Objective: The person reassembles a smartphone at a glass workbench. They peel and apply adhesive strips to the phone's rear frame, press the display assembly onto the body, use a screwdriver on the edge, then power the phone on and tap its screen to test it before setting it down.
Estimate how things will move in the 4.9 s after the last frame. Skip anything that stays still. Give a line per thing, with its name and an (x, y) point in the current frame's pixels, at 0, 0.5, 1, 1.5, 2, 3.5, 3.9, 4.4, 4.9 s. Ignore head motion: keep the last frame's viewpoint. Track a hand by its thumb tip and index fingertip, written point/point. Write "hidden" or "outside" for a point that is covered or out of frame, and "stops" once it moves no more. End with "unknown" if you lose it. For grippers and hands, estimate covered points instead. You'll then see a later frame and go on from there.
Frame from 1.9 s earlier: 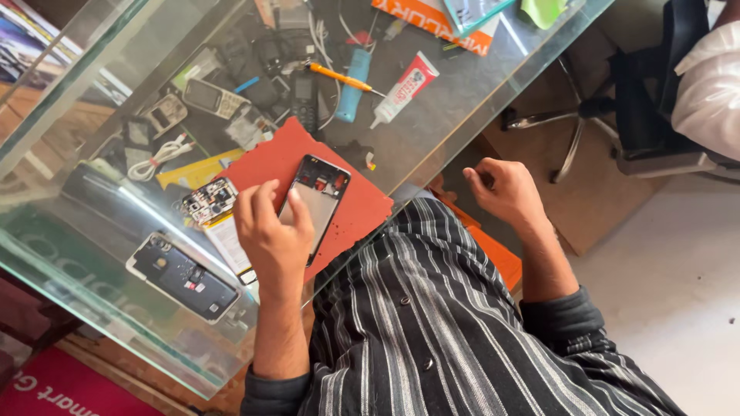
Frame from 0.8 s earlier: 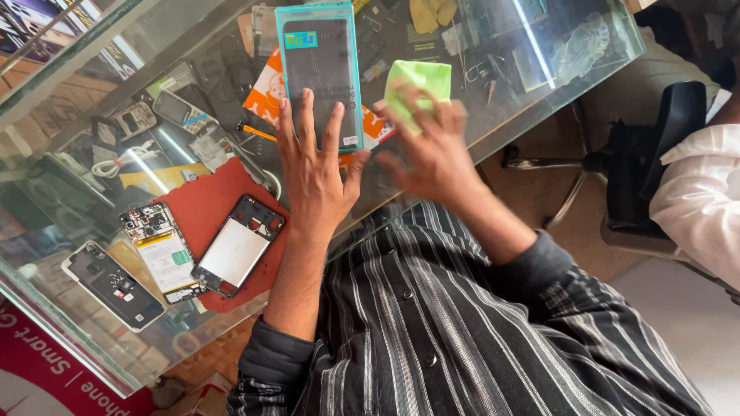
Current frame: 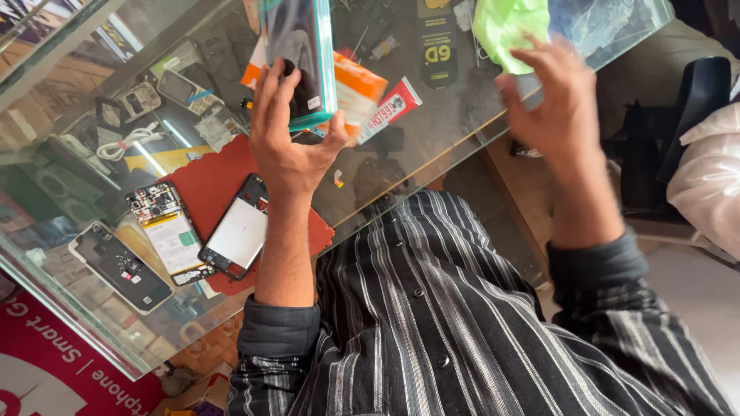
teal-edged clear case package: (297, 53) (401, 51) outside (507, 3) stops
orange and white packet: (330, 87) (353, 72) (459, 8) (451, 21) stops
left hand: (339, 113)/(295, 71) (400, 179)/(378, 127) (302, 237)/(269, 216) (300, 274)/(269, 226) (236, 293)/(202, 276) (35, 398)/(37, 406) (124, 358)/(102, 359) (309, 227)/(287, 175) (310, 230)/(280, 204)
right hand: (502, 77)/(514, 50) (395, 98)/(413, 48) (501, 46)/outside (457, 135)/(449, 145) (264, 252)/(258, 228) (287, 218)/(292, 215) (250, 241)/(248, 231) (401, 172)/(401, 159) outside

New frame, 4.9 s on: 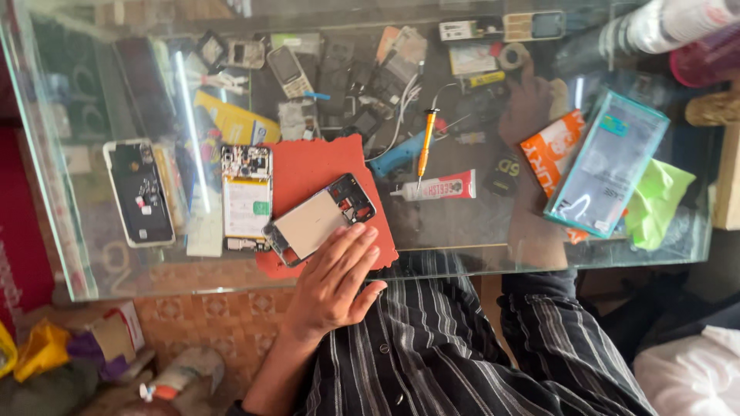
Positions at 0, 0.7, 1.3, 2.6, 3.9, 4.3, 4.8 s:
white tape roll: (515, 58) (395, 166) (219, 325) (219, 271) (221, 272) (217, 272) (211, 273)
left hand: (384, 278)/(375, 244) (322, 287)/(309, 272) (218, 326)/(225, 304) (229, 293)/(233, 275) (251, 295)/(205, 280) (216, 308)/(199, 277) (227, 310)/(196, 289)
right hand: (505, 102)/(503, 51) (432, 245)/(430, 227) (232, 361)/(241, 300) (235, 296)/(215, 284) (225, 287)/(218, 256) (235, 280)/(242, 246) (227, 299)/(219, 289)

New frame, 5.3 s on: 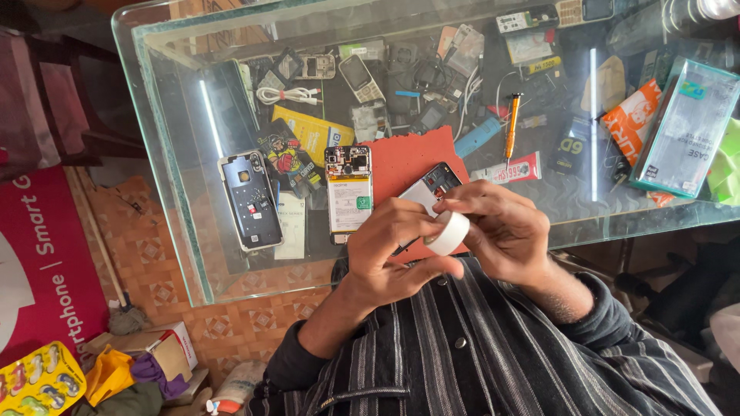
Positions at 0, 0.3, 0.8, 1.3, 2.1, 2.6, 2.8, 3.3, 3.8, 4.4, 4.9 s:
white tape roll: (447, 232) (444, 229) (448, 227) (443, 221) (459, 224) (457, 218) (459, 216) (488, 232) (530, 228) stops
left hand: (458, 279)/(437, 226) (459, 259)/(440, 226) (461, 257)/(447, 222) (456, 254)/(438, 215) (464, 255)/(456, 242) (455, 236)/(446, 216) (460, 237)/(451, 215) (488, 248)/(485, 232) (518, 233)/(533, 220) (521, 236)/(550, 215) (524, 241)/(545, 220)
right hand: (452, 223)/(447, 201) (469, 222)/(457, 205) (477, 225)/(461, 205) (468, 223)/(486, 213) (485, 204)/(494, 202) (491, 183)/(496, 179) (490, 209)/(472, 190) (505, 219)/(503, 222) (567, 215)/(580, 212) (536, 218)/(613, 195) (580, 193)/(591, 188)

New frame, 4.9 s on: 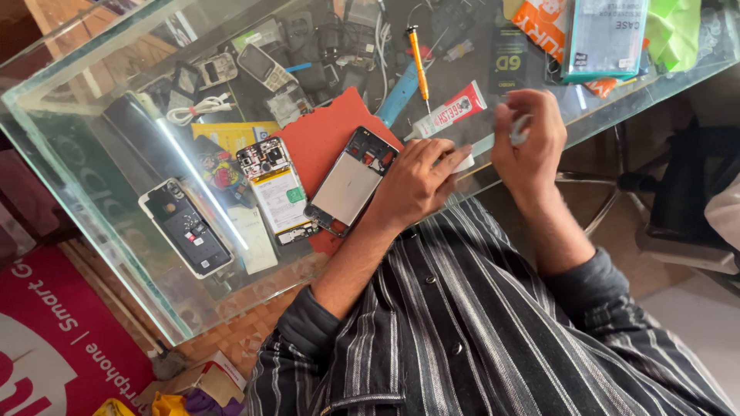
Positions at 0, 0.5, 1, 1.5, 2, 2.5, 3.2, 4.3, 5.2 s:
white tape roll: (461, 161) (456, 165) (460, 164) (462, 166) (444, 185) (384, 217) (488, 173) hidden hidden
orange screwdriver: (419, 64) (470, 63) (506, 184) (506, 190) (536, 163) (416, 136) (405, 126) stops
left hand: (457, 177)/(467, 149) (463, 181)/(463, 155) (463, 179)/(464, 149) (465, 179)/(465, 152) (442, 191)/(444, 175) (416, 207)/(379, 210) (392, 208)/(401, 201) (319, 156)/(306, 143) (323, 152)/(311, 153)
right hand: (502, 107)/(511, 98) (460, 71)/(463, 74) (490, 177)/(499, 176) (490, 180)/(502, 184) (526, 159)/(529, 153) (417, 177)/(407, 144) (485, 181)/(473, 182) (491, 145)/(497, 130) (494, 131)/(497, 125)

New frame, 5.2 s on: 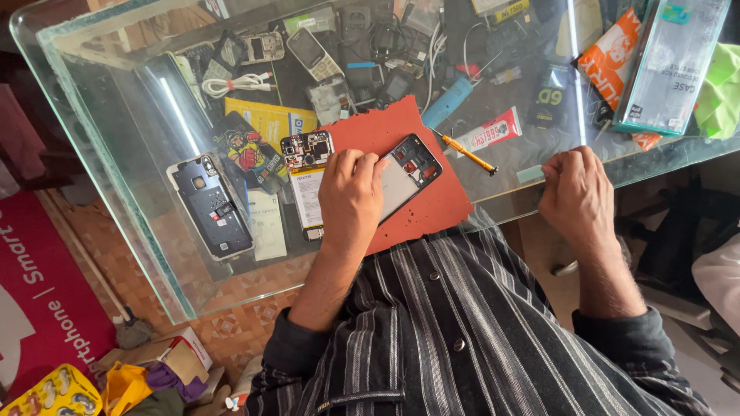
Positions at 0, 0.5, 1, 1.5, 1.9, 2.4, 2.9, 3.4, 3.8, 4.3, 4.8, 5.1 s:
black phone frame with silver panel: (395, 181) (400, 183) (408, 236) (416, 243) (420, 244) (418, 242) (415, 237) (414, 232) (412, 233) (419, 249) (428, 243) (429, 243)
strip of white tape: (530, 174) (552, 126) (445, 175) (442, 205) (450, 221) (437, 210) (437, 187) (441, 164) (445, 171) (445, 196) (462, 210) (461, 212)
left hand: (384, 162)/(373, 161) (399, 159)/(381, 164) (419, 217)/(394, 203) (425, 236)/(420, 227) (423, 242)/(425, 232) (426, 224)/(415, 211) (421, 212)/(408, 208) (415, 212)/(405, 202) (411, 209)/(400, 209) (417, 219)/(400, 227) (427, 235)/(408, 236) (419, 237)/(410, 234)
right hand: (549, 170)/(556, 165) (572, 148)/(569, 150) (450, 176)/(452, 173) (451, 202)/(455, 205) (457, 207)/(460, 206) (442, 189)/(444, 190) (442, 167)/(442, 172) (446, 157)/(448, 156) (461, 180)/(446, 168) (446, 221)/(448, 207) (449, 224)/(458, 213) (444, 229)/(459, 217)

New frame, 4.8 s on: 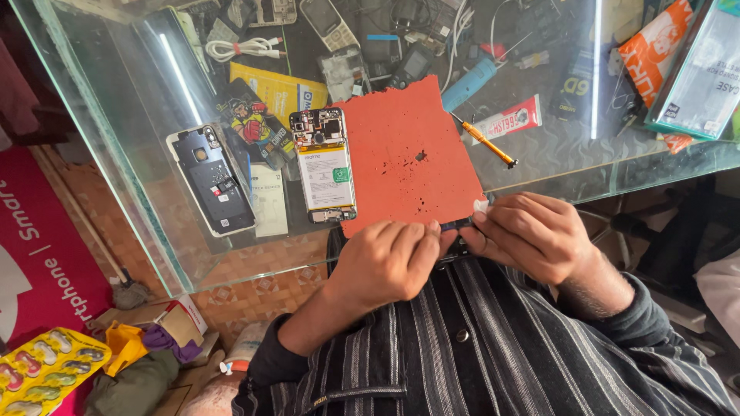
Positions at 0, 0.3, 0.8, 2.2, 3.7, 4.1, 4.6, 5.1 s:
black phone frame with silver panel: (439, 237) (441, 237) (431, 244) (442, 239) (437, 240) (417, 200) stops
strip of white tape: (480, 207) (479, 209) (465, 193) (482, 214) (466, 191) (459, 161) (452, 171) (455, 178)
left hand: (444, 233)/(424, 232) (435, 234)/(426, 230) (435, 217)/(418, 222) (455, 250)/(440, 234) (446, 226)/(434, 207) (429, 177)/(417, 164) (442, 195)/(424, 171) (443, 194)/(432, 183)
right hand: (468, 223)/(480, 213) (463, 228)/(480, 217) (454, 214)/(464, 205) (497, 223)/(494, 210) (491, 206)/(490, 159) (475, 181)/(479, 137) (516, 175)/(478, 147) (481, 180)/(473, 155)

